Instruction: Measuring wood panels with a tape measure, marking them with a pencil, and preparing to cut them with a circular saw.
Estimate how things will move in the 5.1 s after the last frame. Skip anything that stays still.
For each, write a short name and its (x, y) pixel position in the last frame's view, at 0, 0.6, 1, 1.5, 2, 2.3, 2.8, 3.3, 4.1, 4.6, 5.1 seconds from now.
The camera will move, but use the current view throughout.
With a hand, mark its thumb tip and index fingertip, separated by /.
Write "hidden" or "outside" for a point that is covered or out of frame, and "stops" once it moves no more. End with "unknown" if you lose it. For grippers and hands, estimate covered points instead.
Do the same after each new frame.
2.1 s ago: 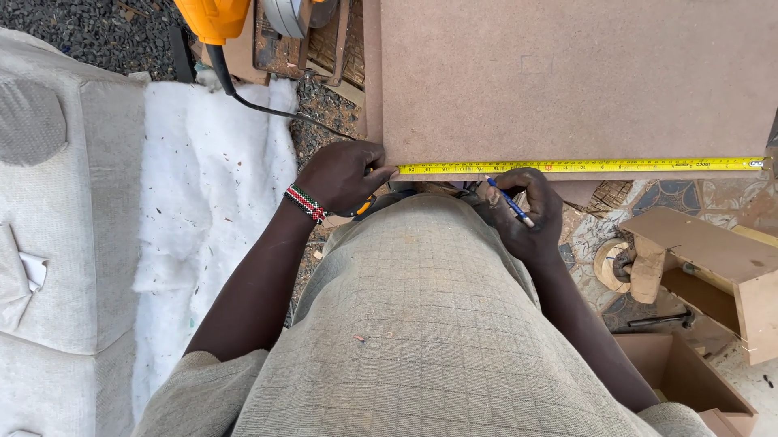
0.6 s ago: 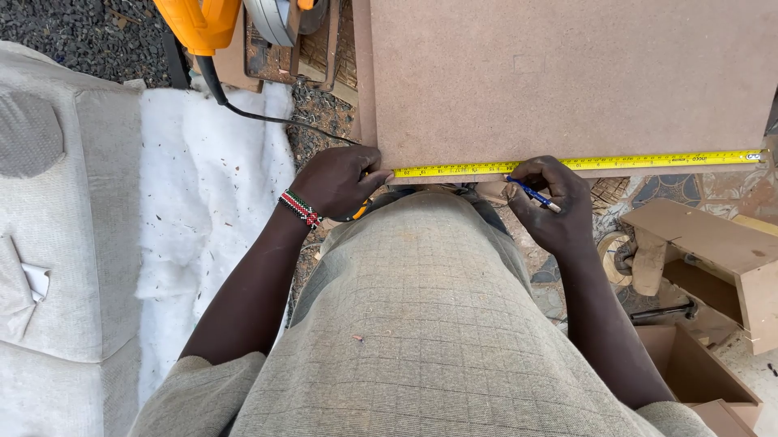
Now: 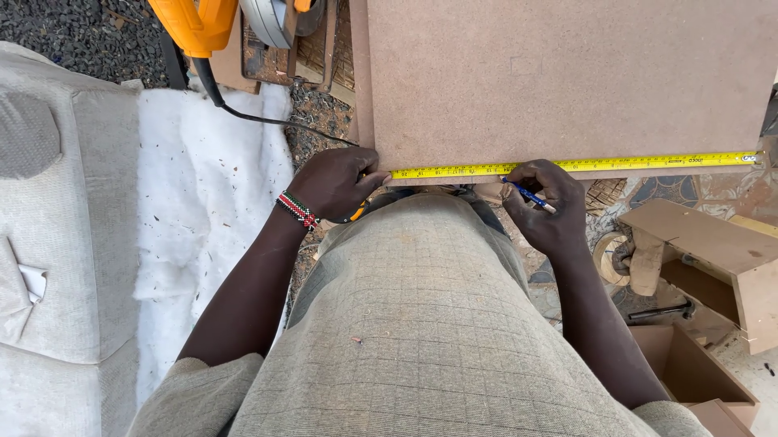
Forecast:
yellow and black tape measure: (356, 212) (355, 213) (355, 212) (356, 212) (356, 213) (353, 212) (353, 210) (349, 209) (341, 203) (319, 178) (314, 157)
blue pencil: (529, 195) (531, 194) (532, 195) (532, 192) (532, 190) (532, 192) (530, 192) (529, 190) (537, 216) (547, 275) (554, 273)
left hand: (387, 172)/(365, 182) (388, 173)/(365, 182) (387, 173)/(365, 182) (388, 172)/(365, 182) (387, 174)/(364, 183) (387, 173)/(363, 183) (388, 172)/(365, 182) (387, 173)/(365, 182) (386, 177)/(356, 185) (359, 160)/(344, 175) (339, 146)/(327, 160)
right hand: (507, 184)/(511, 177) (506, 182)/(511, 177) (505, 183)/(509, 179) (504, 181)/(509, 176) (506, 180)/(508, 175) (506, 185)/(509, 181) (504, 185)/(507, 181) (504, 180)/(508, 175) (512, 212)/(513, 209) (534, 263)/(532, 263) (541, 263)/(543, 260)

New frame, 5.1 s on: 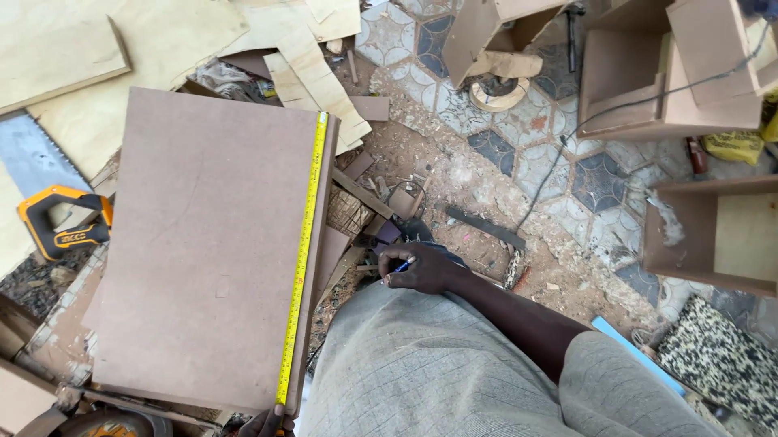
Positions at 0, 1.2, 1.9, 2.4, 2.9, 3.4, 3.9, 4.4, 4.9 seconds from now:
yellow and black tape measure: (283, 429) (304, 432) (309, 427) (319, 418) (320, 424) (326, 414) (326, 413) (324, 422) (324, 423)
blue pencil: (400, 268) hidden hidden hidden hidden (387, 206) (391, 281) (354, 336) (362, 331)
left hand: (281, 403)/(292, 414) (284, 393)/(279, 398) (292, 399)/(287, 405) (303, 393)/(289, 402) (303, 405)/(299, 406) (310, 409)/(302, 402) (303, 401)/(308, 399) (298, 395)/(305, 385) (302, 394)/(313, 403)
right hand: (386, 282)/(385, 277) outside/(376, 21) unknown

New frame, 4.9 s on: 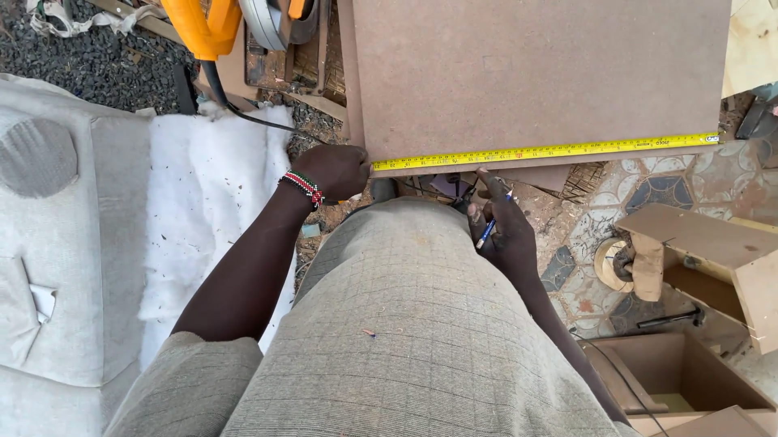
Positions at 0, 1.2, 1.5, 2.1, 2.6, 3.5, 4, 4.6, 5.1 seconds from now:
blue pencil: (490, 227) (494, 224) (494, 225) (492, 227) (489, 228) (457, 218) (455, 218) (464, 205) (420, 179)
right hand: (473, 204)/(482, 171) (470, 206)/(480, 204) (473, 207)/(479, 211) (470, 208)/(478, 210) (473, 207)/(481, 222) (430, 200)/(440, 208) (442, 214)/(447, 195) (442, 190)/(430, 182) (402, 177)/(406, 168)

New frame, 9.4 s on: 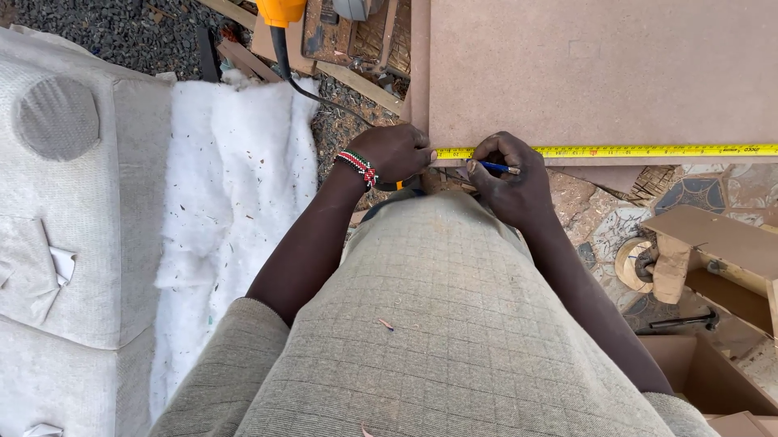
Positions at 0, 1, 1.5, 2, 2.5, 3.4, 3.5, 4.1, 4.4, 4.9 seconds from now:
blue pencil: (495, 166) (493, 171) (496, 172) (496, 165) (496, 167) (564, 175) (680, 195) outside (598, 210) (491, 175)
left hand: (432, 155)/(429, 156) (431, 153)/(421, 171) (431, 150)/(423, 169) (431, 151)/(423, 170) (432, 153)/(424, 168) (431, 152)/(416, 170) (431, 153)/(415, 172) (431, 154)/(415, 171) (434, 152)/(422, 167) (433, 144)/(424, 160)
right hand: (470, 165)/(475, 161) (470, 167)/(474, 160) (472, 173)/(477, 168) (474, 163)/(477, 159) (472, 163)/(476, 160) (485, 183)/(532, 146) (592, 177)/(675, 153) (712, 182)/outside (591, 179)/(572, 157) (478, 170)/(477, 161)

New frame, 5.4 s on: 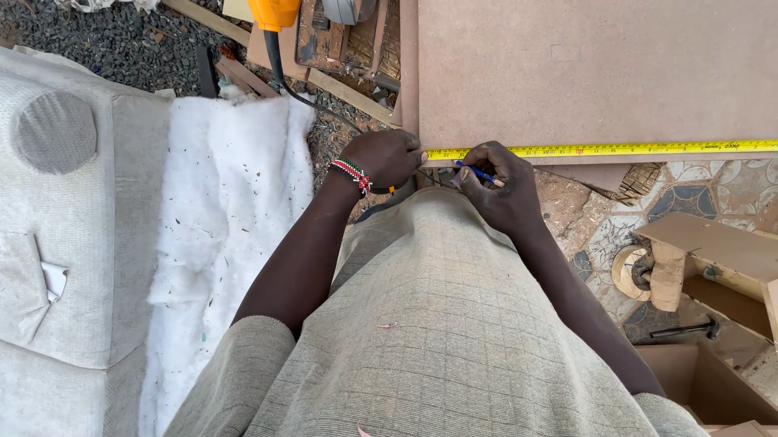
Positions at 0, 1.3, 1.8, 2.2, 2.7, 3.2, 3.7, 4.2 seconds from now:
yellow and black tape measure: (390, 188) (390, 189) (389, 187) (390, 186) (387, 192) (514, 124) (637, 73) (623, 78)
blue pencil: (480, 174) (483, 173) (486, 166) (485, 168) (494, 187) (542, 225) (594, 228) (589, 243)
orange circular saw: (315, 13) (315, 13) (315, 13) (315, 13) (315, 13) (315, 13) (315, 13) outside
left hand: (422, 151)/(416, 164) (422, 151)/(418, 165) (422, 151)/(418, 165) (420, 151)/(417, 168) (433, 172)/(410, 183) (554, 100)/(533, 78) (644, 74)/(635, 23) outside
right hand: (466, 168)/(465, 162) (467, 173)/(466, 169) (470, 164)/(471, 158) (470, 167)/(469, 161) (469, 192)/(473, 187) (521, 221)/(522, 214) (570, 208)/(553, 200) (558, 233)/(545, 224)

